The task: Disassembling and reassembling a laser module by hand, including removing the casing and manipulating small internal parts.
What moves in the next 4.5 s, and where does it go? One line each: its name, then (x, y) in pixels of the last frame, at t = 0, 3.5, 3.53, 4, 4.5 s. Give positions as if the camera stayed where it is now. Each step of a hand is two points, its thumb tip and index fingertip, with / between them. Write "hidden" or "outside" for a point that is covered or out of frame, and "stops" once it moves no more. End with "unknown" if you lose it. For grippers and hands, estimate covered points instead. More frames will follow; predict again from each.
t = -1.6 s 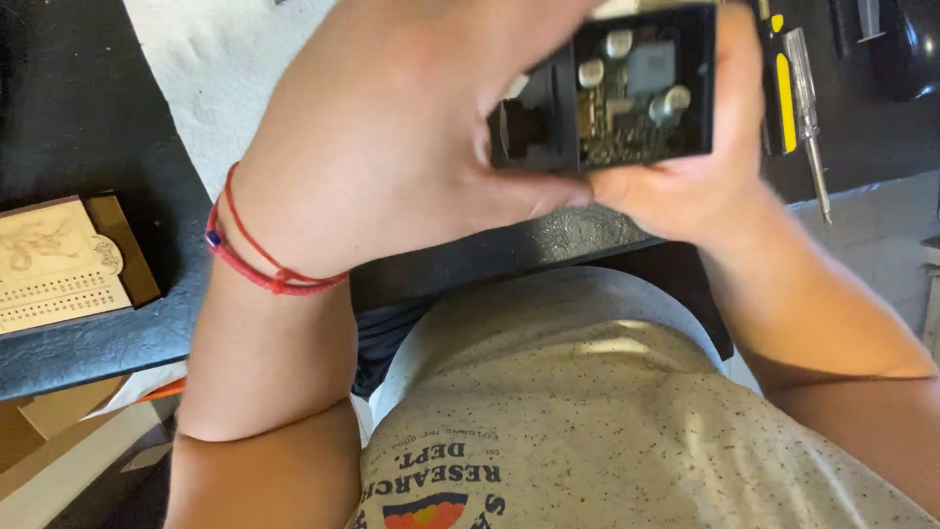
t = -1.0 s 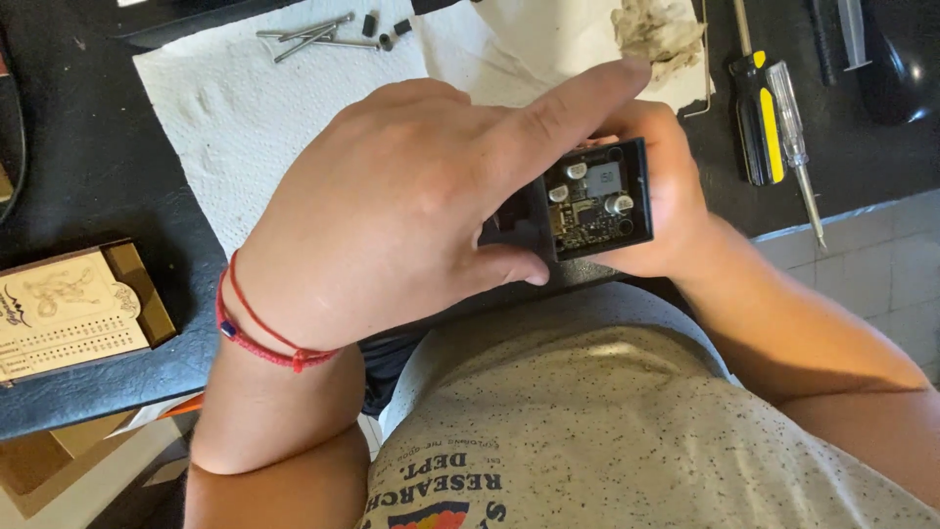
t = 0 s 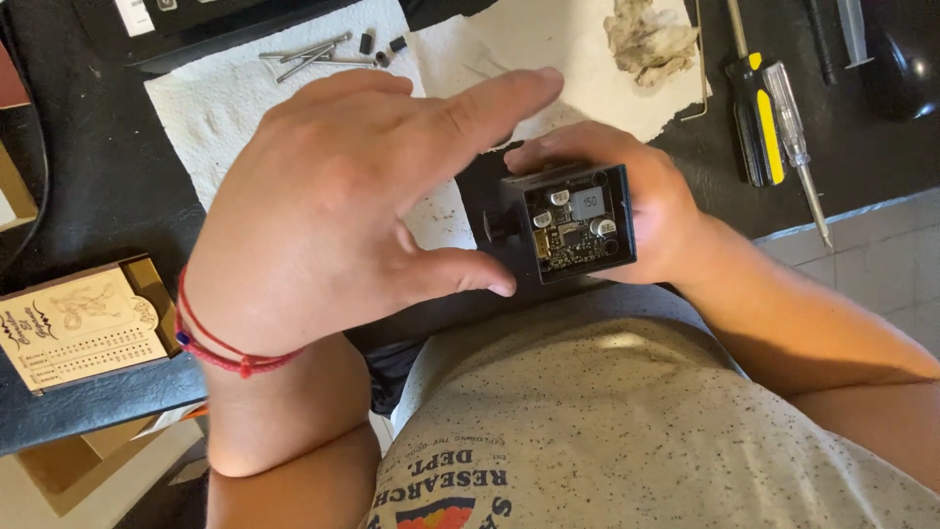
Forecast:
black laser module: (566, 223) (549, 171) (551, 166) (528, 193) (552, 195)
left hand: (528, 298)/(533, 95) outside outside unknown
right hand: (536, 250)/(534, 156) (543, 241)/(566, 99) (545, 235)/(565, 93) (516, 263)/(534, 115) (522, 256)/(539, 130)

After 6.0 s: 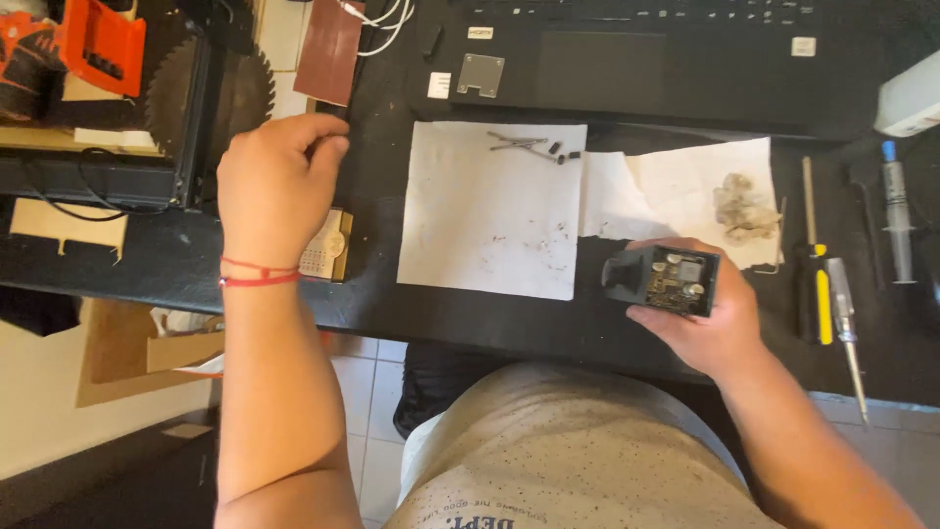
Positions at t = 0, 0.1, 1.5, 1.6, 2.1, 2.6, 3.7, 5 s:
black laser module: (665, 281) (675, 286) (711, 282) (715, 284) (693, 287) (686, 287) (673, 266) (755, 328)
clear acrylic cover plate: (480, 75) (480, 75) (484, 108) (480, 134) (470, 186) (524, 219) (726, 182) (560, 337)
left hand: (338, 142)/(345, 133) (311, 149)/(322, 140) (489, 142)/(481, 104) (484, 154)/(487, 122) (449, 146)/(472, 159) (526, 226)/(523, 217) (656, 153)/(693, 143) (543, 299)/(596, 276)
right hand: (629, 297)/(652, 256) (636, 310)/(662, 253) (658, 302)/(691, 250) (658, 297)/(689, 252) (647, 292)/(696, 252) (641, 293)/(695, 249) (662, 316)/(683, 244) (804, 323)/(693, 302)

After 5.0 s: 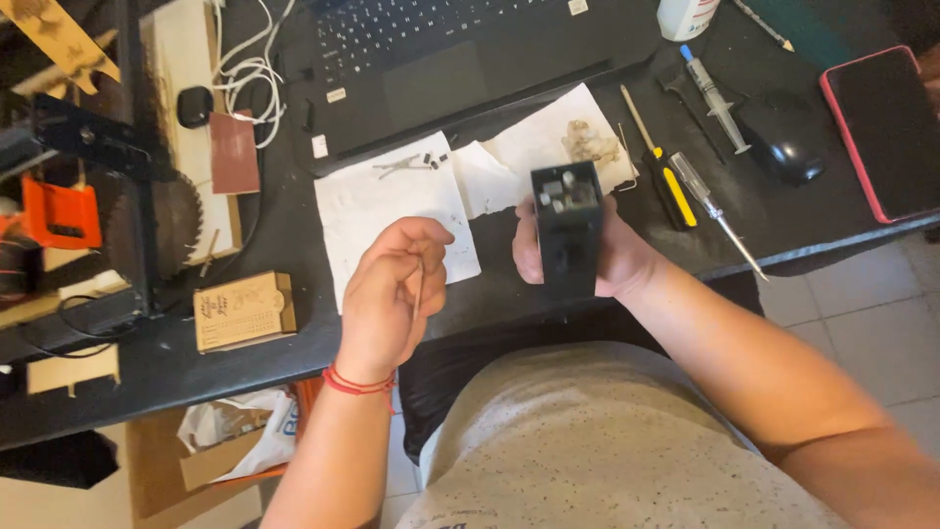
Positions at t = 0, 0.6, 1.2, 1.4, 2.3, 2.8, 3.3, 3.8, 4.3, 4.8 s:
black laser module: (568, 228) (564, 287) (562, 297) (560, 294) (561, 294) (561, 271) (557, 266) (566, 269) (573, 272) (566, 263)
clear acrylic cover plate: (417, 291) (470, 286) (435, 272) (447, 273) (476, 246) (431, 234) (394, 225) (362, 217) stops
left hand: (416, 272)/(449, 239) (484, 282)/(486, 236) (463, 263)/(480, 243) (459, 263)/(496, 234) (491, 263)/(483, 246) (375, 219)/(380, 217) (422, 174)/(428, 176) (529, 215)/(543, 223) (531, 230)/(535, 250) (432, 125)/(449, 113)
right hand: (598, 209)/(519, 227) (561, 284)/(510, 274) (575, 292)/(523, 288) (575, 285)/(516, 279) (569, 277)/(523, 284) (602, 264)/(517, 269) (580, 268)/(524, 274) (577, 259)/(518, 257) (577, 252)/(515, 261) (597, 250)/(521, 262)

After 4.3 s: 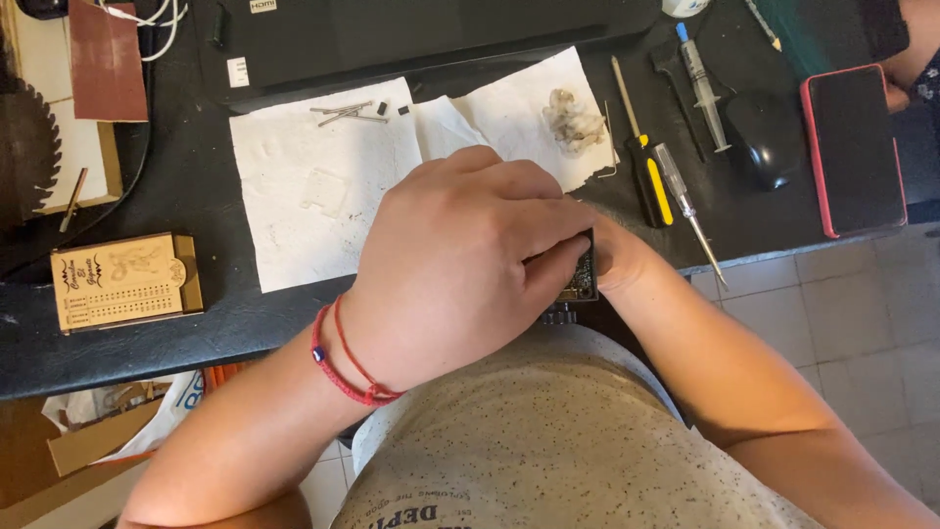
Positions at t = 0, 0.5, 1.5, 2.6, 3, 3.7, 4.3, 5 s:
black laser module: (579, 273) (574, 263) (586, 247) (585, 254) (570, 227) (558, 229) stops
left hand: (553, 227)/(555, 252) (434, 68)/(458, 54) (398, 107)/(403, 92) (543, 215)/(579, 216) (499, 194)/(532, 194) (509, 166)/(504, 192) (510, 143)/(488, 156) (380, 91)/(370, 106)
right hand: (591, 253)/(505, 251) (617, 254)/(516, 255) (621, 277)/(527, 242) (593, 240)/(524, 245) (614, 218)/(521, 240) (589, 213)/(529, 254) (588, 209)/(520, 250) (601, 209)/(530, 252)

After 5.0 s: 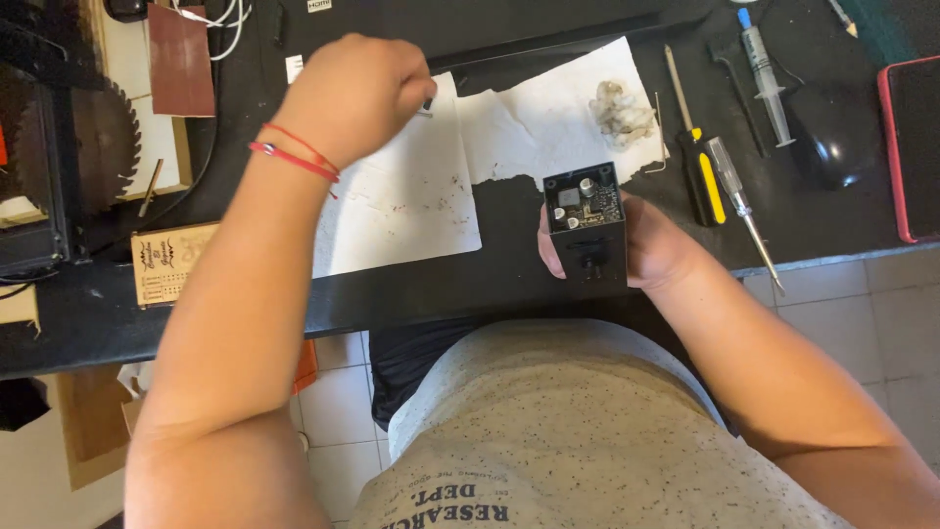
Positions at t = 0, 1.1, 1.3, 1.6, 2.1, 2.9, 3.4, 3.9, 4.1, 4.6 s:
black laser module: (586, 220) (588, 218) (589, 222) (604, 240) (603, 259) (598, 250) (614, 255) (585, 271) (566, 244) (541, 203)
left hand: (415, 85)/(405, 100) (481, 100)/(492, 97) (552, 199)/(565, 198) (591, 213)/(598, 224) (581, 280)/(598, 291) (592, 275)/(609, 285) (593, 307)/(612, 254) (584, 304)/(593, 222) (556, 264)/(567, 193) (544, 238)/(530, 157)
right hand: (628, 205)/(556, 246) (632, 200)/(554, 239) (629, 213)/(555, 243) (605, 248)/(554, 227) (578, 262)/(556, 227) (593, 271)/(557, 222) (575, 257)/(552, 226) (576, 244)/(553, 203) (573, 231)/(549, 176) (532, 249)/(549, 172)

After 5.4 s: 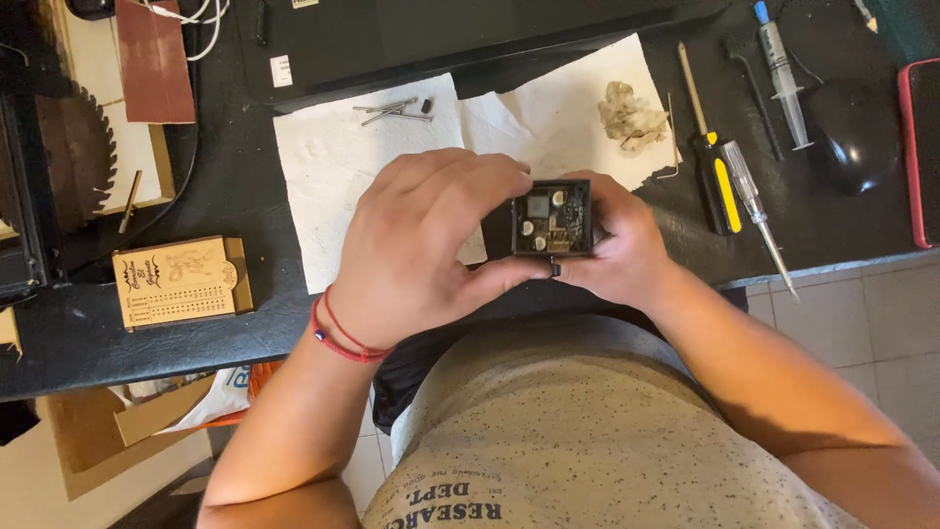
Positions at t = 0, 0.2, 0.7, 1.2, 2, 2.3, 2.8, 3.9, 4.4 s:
black laser module: (551, 220) (547, 240) (582, 197) (567, 202) (562, 212) (557, 217) (563, 213) (566, 210) (553, 215)
clear acrylic cover plate: (372, 195) (372, 195) (372, 195) (372, 195) (372, 195) (372, 195) (372, 195) (339, 205) (441, 234)
small black spacer: (426, 104) (426, 104) (426, 104) (434, 98) (549, 252) hidden hidden hidden hidden
left hand: (546, 269)/(521, 178) (510, 293)/(480, 169) (378, 165)/(380, 146) (423, 112)/(424, 109) (523, 247)/(543, 238) (529, 247)/(544, 232) (418, 208)/(414, 171) (347, 202)/(359, 184) (403, 237)/(441, 212)
right hand: (540, 266)/(554, 190) (532, 249)/(547, 192) (544, 242)/(577, 170) (545, 237)/(573, 177) (539, 250)/(561, 181) (534, 251)/(559, 184) (541, 250)/(564, 182) (538, 249)/(564, 180) (535, 249)/(553, 187)

